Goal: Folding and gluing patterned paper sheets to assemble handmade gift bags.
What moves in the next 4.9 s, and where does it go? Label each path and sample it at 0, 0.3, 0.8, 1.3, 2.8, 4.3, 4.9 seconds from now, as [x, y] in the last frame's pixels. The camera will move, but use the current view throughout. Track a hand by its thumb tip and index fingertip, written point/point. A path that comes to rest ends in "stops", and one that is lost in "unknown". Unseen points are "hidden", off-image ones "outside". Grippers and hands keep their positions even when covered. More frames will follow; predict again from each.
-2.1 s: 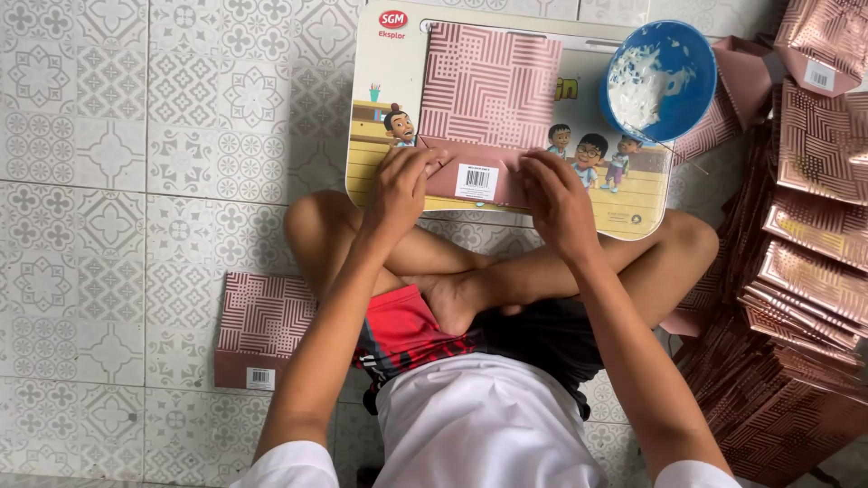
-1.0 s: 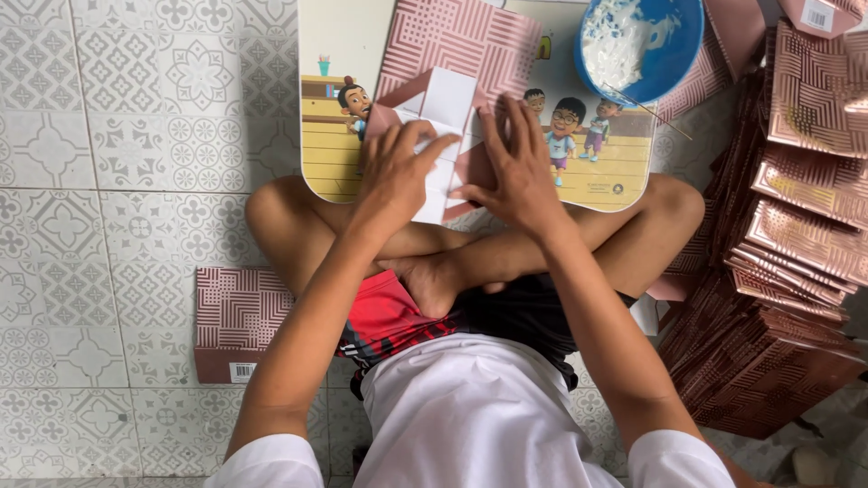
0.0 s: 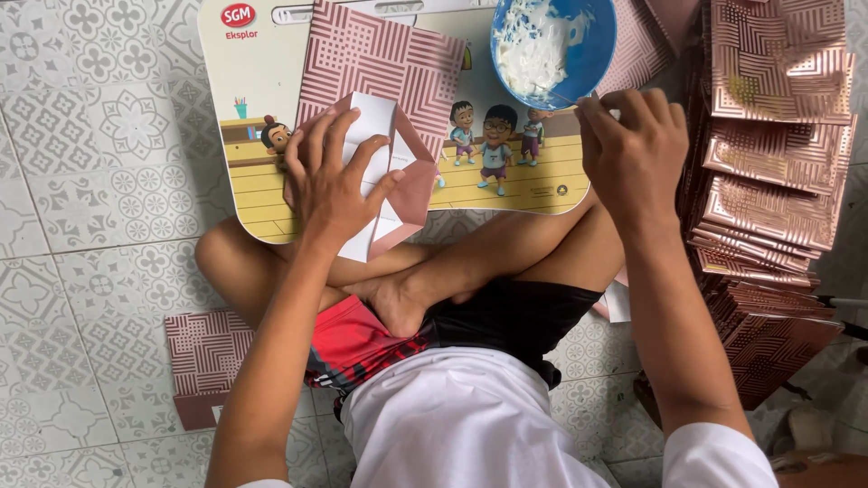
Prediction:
pink patterned paper gift bag: [377, 119] [374, 121] [373, 124] [369, 137] [366, 149] [346, 165] [346, 161]
thin wooden glue stick: [570, 104] [584, 68] [581, 99] [554, 109] [414, 190] [378, 216] [379, 213]
left hand: [397, 168]/[384, 143] [397, 167]/[382, 142] [391, 168]/[379, 145] [372, 176]/[373, 162] [366, 183]/[368, 170] [346, 187]/[357, 185] [338, 166]/[357, 162]
right hand: [580, 101]/[583, 107] [596, 64]/[601, 69] [595, 85]/[594, 86] [589, 112]/[593, 120] [460, 176]/[453, 181] [439, 218]/[430, 212] [439, 213]/[430, 209]

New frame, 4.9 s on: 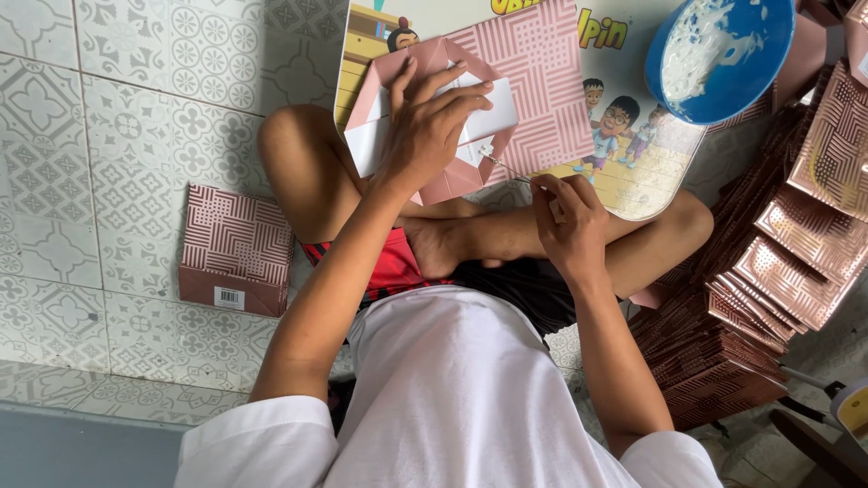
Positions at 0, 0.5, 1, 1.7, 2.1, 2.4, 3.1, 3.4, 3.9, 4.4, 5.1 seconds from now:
thin wooden glue stick: [513, 172] [529, 159] [524, 168] [517, 164] [509, 174] [513, 183] [516, 187] [516, 185] [524, 169] [513, 180] [518, 173]
right hand: [540, 186]/[536, 180] [554, 178]/[550, 172] [549, 188]/[544, 181] [538, 186]/[531, 180] [533, 191]/[529, 187] [540, 201]/[535, 195] [547, 208]/[543, 199] [544, 204]/[536, 198] [554, 186]/[548, 182] [539, 192]/[533, 189] [543, 185]/[536, 179]

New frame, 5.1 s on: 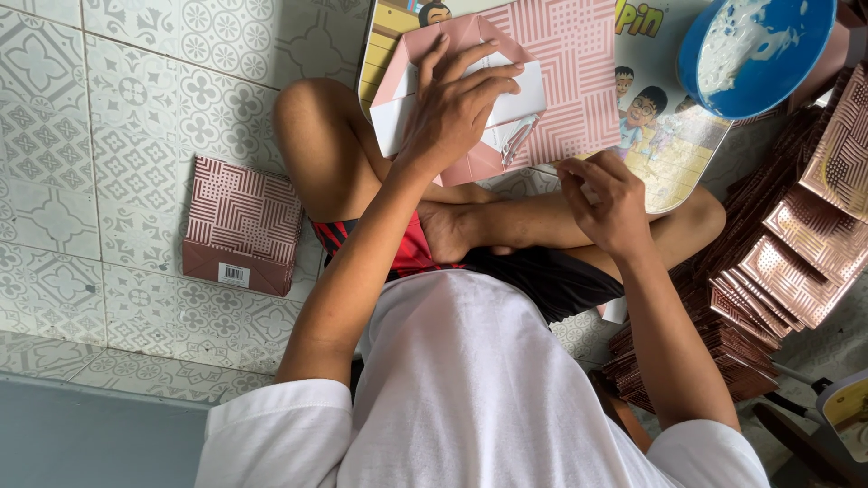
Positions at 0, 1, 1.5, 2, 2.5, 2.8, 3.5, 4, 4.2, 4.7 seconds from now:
pink patterned paper gift bag: [500, 89] [504, 89] [506, 87] [503, 91] [493, 96] [465, 73] [480, 15] [500, 86] [519, 135] [502, 152]
thin wooden glue stick: [542, 159] [570, 134] [568, 157] [607, 73] [604, 33] [584, 53] [740, 128] [741, 93] [748, 106] [630, 231]
left hand: [493, 86]/[514, 90] [493, 86]/[515, 91] [493, 86]/[516, 91] [508, 50]/[515, 47] [556, 153]/[537, 151] [503, 101]/[494, 93] [472, 51]/[467, 36] [481, 163]/[475, 125] [495, 208]/[498, 177] [483, 227]/[483, 177]
right hand: [567, 172]/[560, 165] [599, 150]/[593, 145] [599, 154]/[595, 148] [629, 108]/[630, 104] [609, 44]/[614, 26] [589, 90]/[597, 65] [741, 154]/[741, 143] [759, 112]/[756, 104] [766, 117]/[759, 111] [650, 255]/[648, 248]

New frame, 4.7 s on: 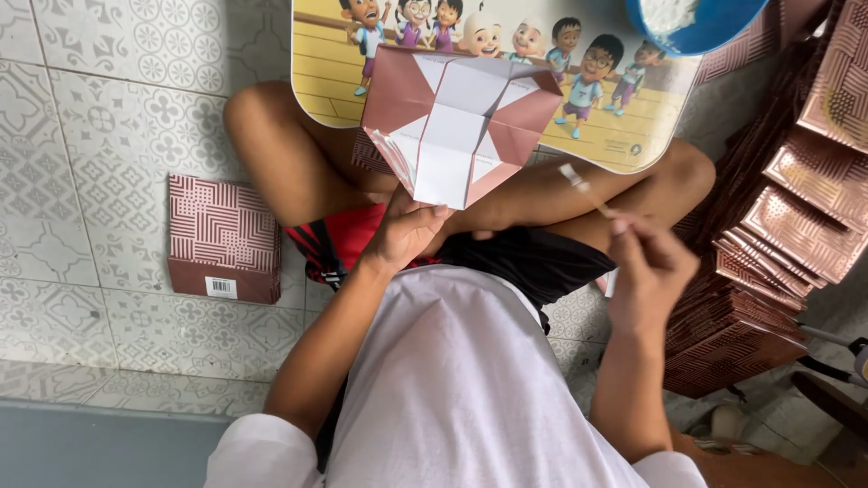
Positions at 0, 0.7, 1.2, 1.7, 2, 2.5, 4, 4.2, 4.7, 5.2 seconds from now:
pink patterned paper gift bag: [454, 129] [449, 141] [444, 156] stops
thin wooden glue stick: [590, 194] [515, 205] [508, 212] [502, 211] [491, 220] [485, 223] [483, 229] [498, 220] [492, 231] [487, 237]
left hand: [445, 210]/[439, 157] [438, 218]/[434, 162] [433, 226]/[428, 172] stops
right hand: [614, 218]/[613, 210] [542, 227]/[541, 220] [540, 232]/[533, 227] [532, 235]/[525, 228] [522, 244]/[517, 239] [520, 249]/[511, 244] [519, 252]/[511, 247] [535, 241]/[523, 237] [527, 248]/[518, 244] [524, 252]/[515, 252]

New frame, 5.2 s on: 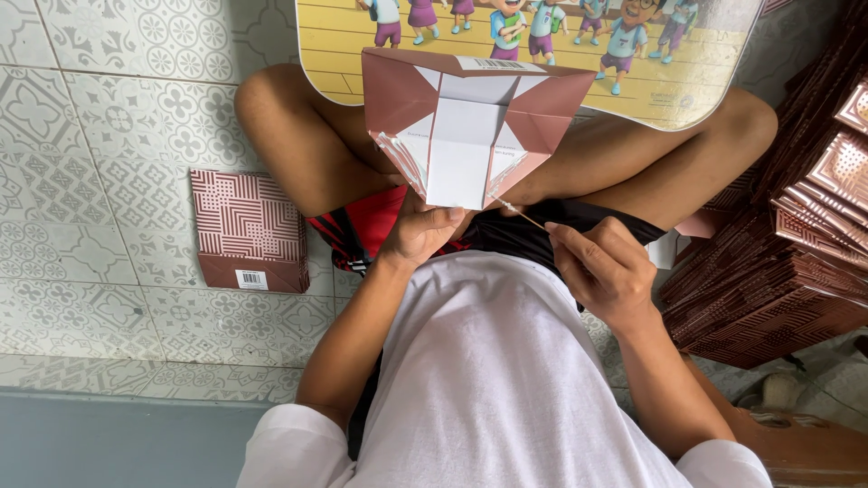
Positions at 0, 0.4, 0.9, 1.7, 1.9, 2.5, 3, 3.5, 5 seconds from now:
thin wooden glue stick: [521, 214] [523, 215] [529, 204] [559, 177] [563, 180] [558, 174] [548, 184] [566, 170] [553, 183]
left hand: [461, 210]/[451, 147] [463, 212]/[453, 148] [465, 216]/[456, 154] [469, 222]/[463, 162] stops
right hand: [562, 229]/[554, 229] [566, 229]/[556, 230] [559, 228]/[552, 223] [592, 211]/[582, 203] [590, 207]/[581, 200] [594, 212]/[581, 198] [579, 210]/[574, 198] [593, 205]/[588, 191] [583, 211]/[576, 201]

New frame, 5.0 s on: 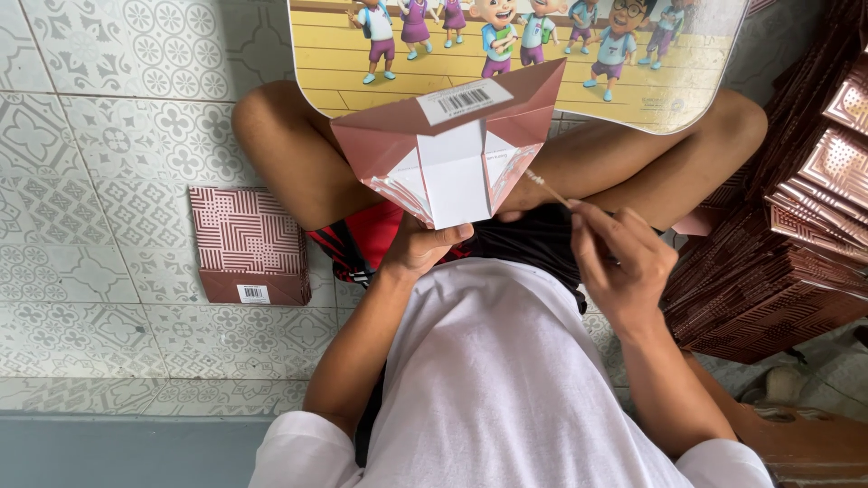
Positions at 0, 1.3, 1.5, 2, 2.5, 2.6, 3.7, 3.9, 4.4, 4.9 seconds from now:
pink patterned paper gift bag: [450, 144] [451, 145] [447, 145] [445, 147] [446, 148] [446, 147] [443, 145] [444, 144] [431, 29] [457, 12]
thin wooden glue stick: [548, 188] [557, 191] [532, 215] [550, 189] [552, 189] [536, 206] [515, 227] [522, 226] outside outside
left hand: [470, 230]/[462, 173] [464, 231]/[455, 168] [463, 232]/[455, 169] [461, 234]/[453, 176] [462, 234]/[456, 175] [466, 236]/[460, 181] [457, 235]/[450, 175] [456, 233]/[446, 169] [465, 92]/[444, 50] [470, 58]/[448, 22]
right hand: [579, 215]/[572, 206] [592, 214]/[583, 213] [563, 234]/[554, 227] [589, 216]/[577, 210] [588, 215]/[578, 211] [572, 229]/[563, 225] [555, 245]/[548, 248] [557, 243]/[549, 240] [813, 26]/[802, 7] outside

